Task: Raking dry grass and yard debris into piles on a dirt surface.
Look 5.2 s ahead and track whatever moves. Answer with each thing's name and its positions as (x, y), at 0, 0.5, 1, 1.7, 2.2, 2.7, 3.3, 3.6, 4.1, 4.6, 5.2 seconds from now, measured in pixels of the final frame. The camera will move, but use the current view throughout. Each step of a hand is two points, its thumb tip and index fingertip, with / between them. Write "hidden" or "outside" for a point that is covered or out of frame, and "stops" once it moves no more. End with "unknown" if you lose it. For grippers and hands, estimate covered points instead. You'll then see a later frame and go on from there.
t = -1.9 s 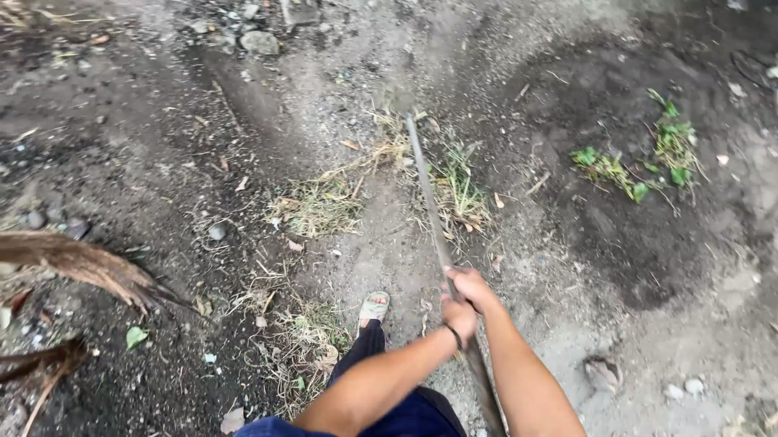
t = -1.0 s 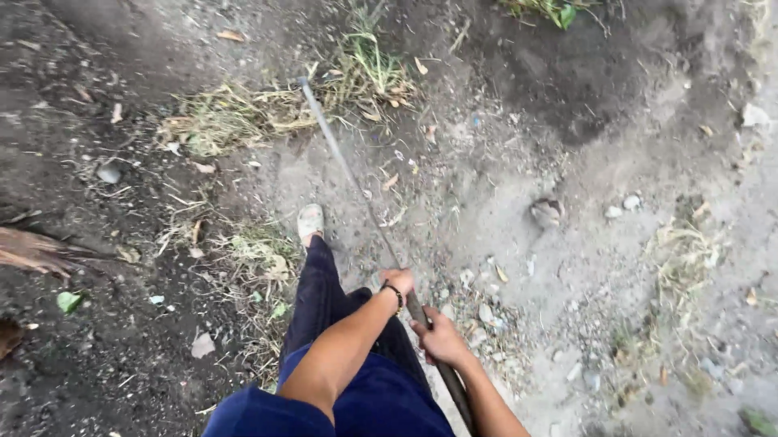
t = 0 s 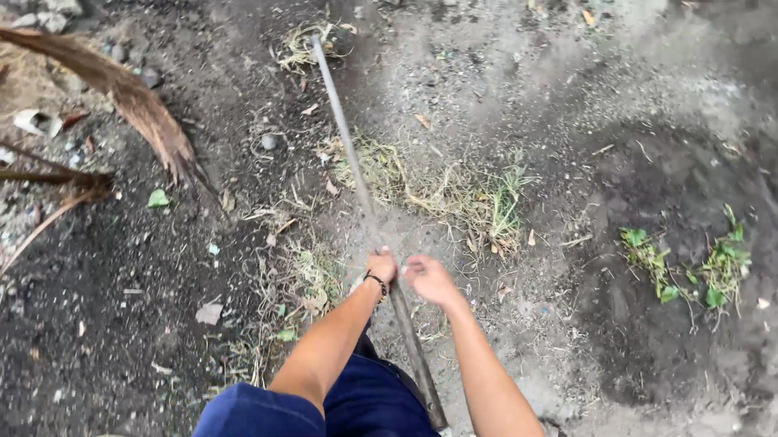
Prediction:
long-handled rake: (374, 231) (424, 298) (423, 369) (371, 258) (367, 276) (385, 376) (360, 435) (395, 352) (392, 319) (394, 394) outside
clump of dry yellow-green grass: (371, 170) (371, 170) (368, 205) (378, 202) (378, 202) (378, 202) (398, 242) (388, 229) (388, 229) (388, 229) (372, 269)
left hand: (386, 247)/(384, 255) (450, 347)/(446, 346) (451, 401)/(453, 420) (386, 256)/(386, 260) (409, 335)/(404, 333) outside/(385, 431) outside (403, 391)/(402, 399) (387, 349)/(381, 347) outside outside
right hand: (409, 270)/(410, 261) (421, 316)/(426, 320) outside (376, 313)/(385, 285) (373, 297)/(385, 286) (390, 434)/(392, 435) outside outside (386, 380)/(390, 368) (383, 402)/(379, 408) outside

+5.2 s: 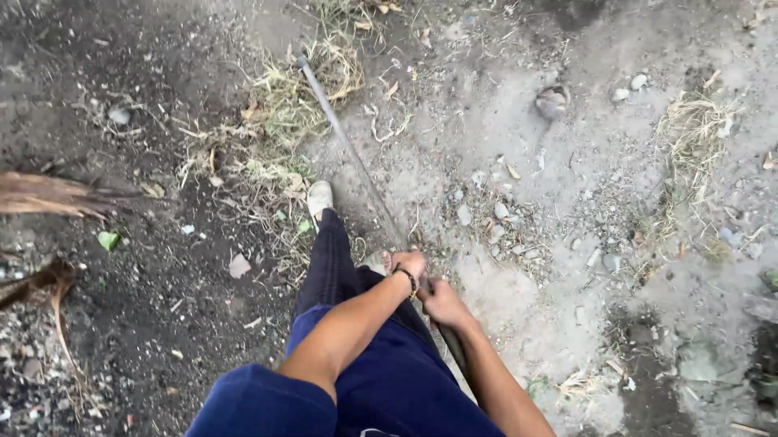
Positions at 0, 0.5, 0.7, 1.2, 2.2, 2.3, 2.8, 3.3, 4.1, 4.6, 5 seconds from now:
long-handled rake: (384, 212) (365, 71) (334, 5) (342, 15) (412, 202) (416, 201) (364, 25) (385, 51) (419, 187) (435, 110) (412, 66)
tuft of green weeds and leaves: (353, 10) (353, 10) (353, 10) (353, 10) (396, 45) (393, 39) outside outside (380, 41) (373, 43) (373, 43)
left hand: (425, 250)/(424, 261) (389, 101)/(395, 114) (362, 72)/(360, 75) (367, 75)/(363, 85) (418, 229)/(425, 253) (419, 225)/(424, 249) (384, 73)/(384, 89) (419, 117)/(412, 134) (432, 211)/(412, 222) (445, 150)/(442, 163) (425, 91)/(418, 109)
right hand: (417, 288)/(419, 296) (381, 128)/(376, 131) (331, 85)/(336, 100) (368, 72)/(368, 88) (435, 286)/(434, 309) (438, 282)/(439, 302) (351, 89)/(356, 102) (378, 57)/(382, 80) (431, 277)/(425, 282) (428, 190)/(432, 200) (423, 89)/(416, 100)

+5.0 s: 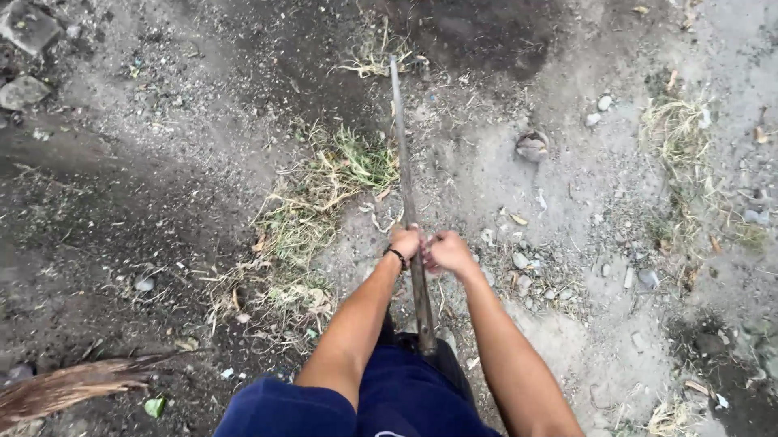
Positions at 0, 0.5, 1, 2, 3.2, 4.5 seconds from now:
long-handled rake: (408, 204) (444, 274) (444, 357) (640, 103) outside outside
tuft of green weeds and leaves: (359, 160) (359, 160) (372, 204) (452, 177) hidden hidden
left hand: (428, 225)/(425, 236) (432, 322)/(432, 317) (452, 357)/(442, 355) (641, 138)/(619, 162) outside outside
right hand: (429, 240)/(424, 245) (431, 274)/(437, 276) outside/(461, 429) (628, 170)/(608, 182) outside outside

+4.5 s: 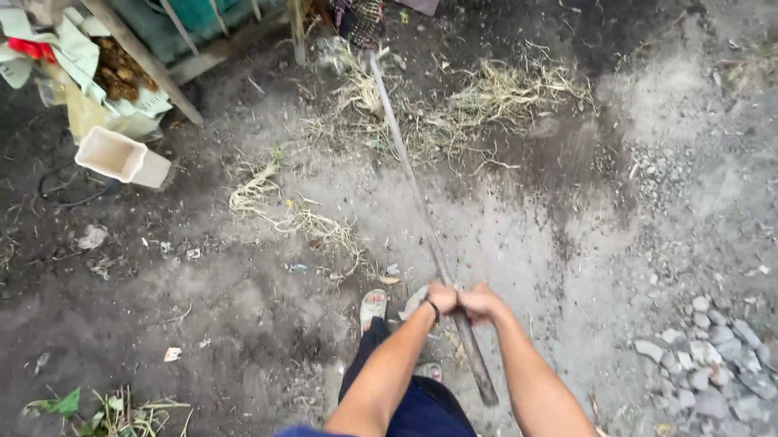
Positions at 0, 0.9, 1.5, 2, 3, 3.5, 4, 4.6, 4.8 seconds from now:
long-handled rake: (428, 228) (469, 328) (418, 290) (350, 254) (454, 343) (396, 314) (371, 313) (450, 320) (473, 348)
loose pale straw strands: (289, 216) (289, 216) (289, 216) (289, 216) (316, 246) (303, 248) (303, 248) (312, 234) (337, 232)
small bundle of straw: (359, 97) (416, 209) (382, 167) stops
left hand: (457, 286)/(450, 292) (507, 356)/(496, 364) (446, 311)/(443, 325) (393, 283)/(392, 286) (507, 369)/(514, 381) (435, 325)/(457, 342) (416, 310)/(415, 315) (452, 323)/(456, 328) (476, 334)/(470, 339)
right hand: (454, 297)/(459, 312) (511, 414)/(507, 426) (466, 373)/(471, 387) (394, 308)/(395, 298) (545, 433)/outside (475, 393)/(483, 406) (357, 331)/(366, 312) (464, 332)/(467, 326) (496, 379)/(499, 375)

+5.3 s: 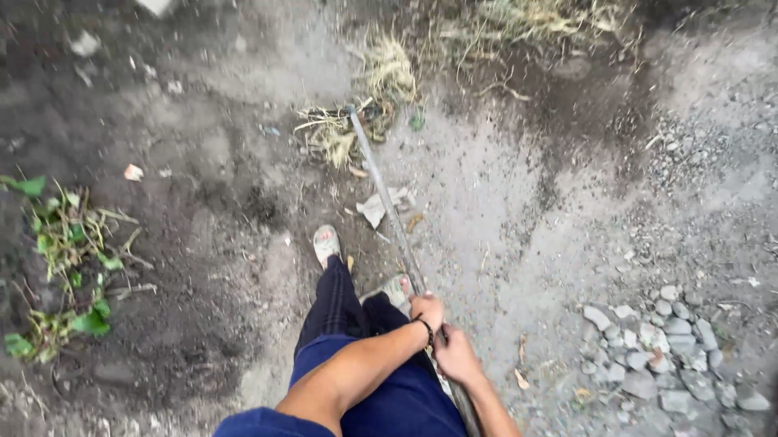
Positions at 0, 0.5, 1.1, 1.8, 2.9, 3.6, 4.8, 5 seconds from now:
long-handled rake: (408, 259) (382, 150) (391, 160) (388, 277) (428, 127) (449, 207) (480, 55) (468, 41)
small bundle of straw: (389, 67) (389, 67) (389, 67) (397, 107) (396, 101) stops
left hand: (426, 293)/(413, 294) (393, 156)/(388, 160) (412, 194)/(411, 204) (408, 308)/(410, 342) (439, 165)/(430, 173) (439, 235)/(437, 241) (483, 83)/(466, 80) (465, 113)/(452, 109)
right hand: (437, 337)/(431, 342) (379, 182)/(382, 170) (399, 163)/(402, 175) (395, 362)/(391, 387) (427, 187)/(434, 199) (446, 219)/(440, 233) (462, 87)/(481, 70) (451, 118)/(453, 113)

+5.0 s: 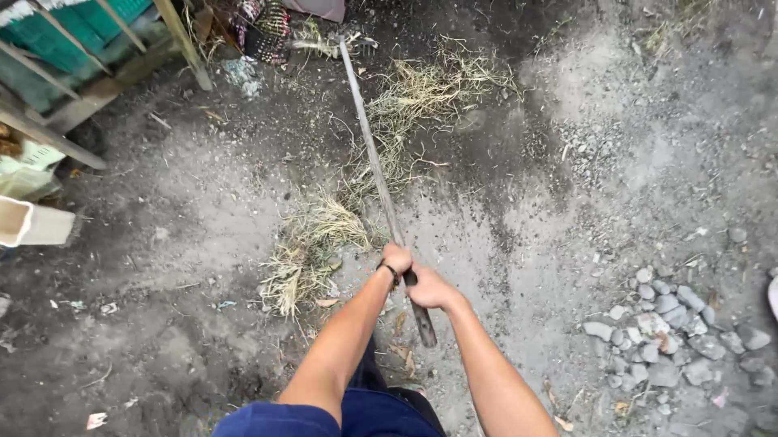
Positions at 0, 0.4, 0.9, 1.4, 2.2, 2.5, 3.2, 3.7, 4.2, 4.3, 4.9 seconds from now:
long-handled rake: (384, 194) (427, 256) (453, 332) (442, 317) (412, 191) (433, 232) (457, 337) (448, 295) (460, 152) (454, 156) (477, 264)
large tangle of dry grass: (425, 91) (425, 91) (460, 169) (482, 189) (451, 72) (430, 97) (466, 201) (474, 168) (439, 103) (439, 103) (438, 145)
left hand: (410, 247)/(396, 241) (460, 308)/(457, 305) (445, 348)/(447, 359) (454, 356)/(469, 387) (431, 228)/(425, 237) (455, 274)/(453, 290) (475, 375)/(477, 384) (457, 328)/(465, 353) (470, 210)/(463, 212) (463, 232)/(460, 237) (510, 352)/(493, 350)
right hand: (404, 289)/(402, 273) (429, 271)/(435, 271) (466, 381)/(472, 378) (469, 436)/outside (409, 261)/(409, 253) (439, 259)/(436, 263) (473, 416)/(469, 424) (461, 383)/(458, 391) (454, 236)/(463, 207) (449, 247)/(453, 237) (477, 269)/(473, 280)

